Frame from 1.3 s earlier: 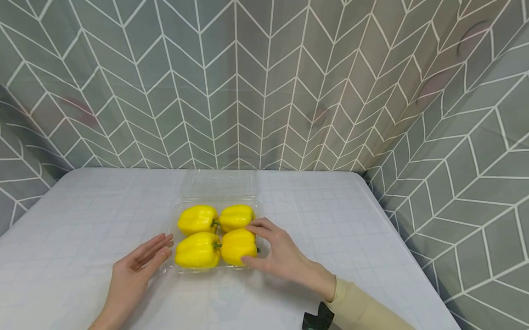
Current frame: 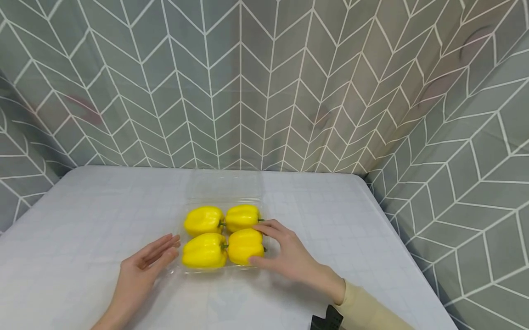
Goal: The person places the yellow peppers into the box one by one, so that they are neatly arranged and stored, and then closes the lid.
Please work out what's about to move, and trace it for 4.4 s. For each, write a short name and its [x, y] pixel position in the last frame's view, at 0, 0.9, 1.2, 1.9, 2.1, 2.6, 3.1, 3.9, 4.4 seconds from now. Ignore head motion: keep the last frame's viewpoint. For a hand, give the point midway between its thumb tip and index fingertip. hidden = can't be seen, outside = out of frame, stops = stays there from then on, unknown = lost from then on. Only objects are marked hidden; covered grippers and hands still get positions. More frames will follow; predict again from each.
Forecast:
clear plastic clamshell box: [223, 229] [232, 231] [232, 231] [232, 231] [232, 231] [233, 230] [233, 226] [232, 233] [231, 238]
left hand: [171, 243] [176, 230] [181, 217] [184, 206] [185, 206] [184, 206] [184, 204] [183, 212] [178, 233]
right hand: [247, 246] [267, 222] [267, 211] [271, 205] [272, 205] [272, 204] [272, 203] [273, 208] [278, 235]

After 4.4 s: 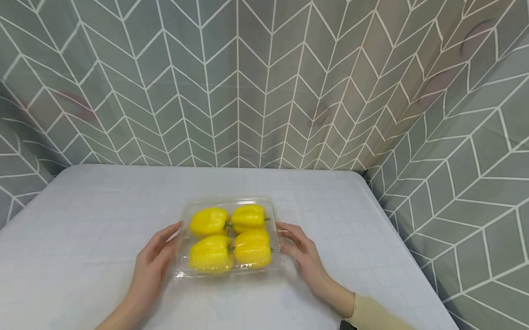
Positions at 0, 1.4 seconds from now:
left hand: [175, 232] [173, 244]
right hand: [277, 233] [277, 250]

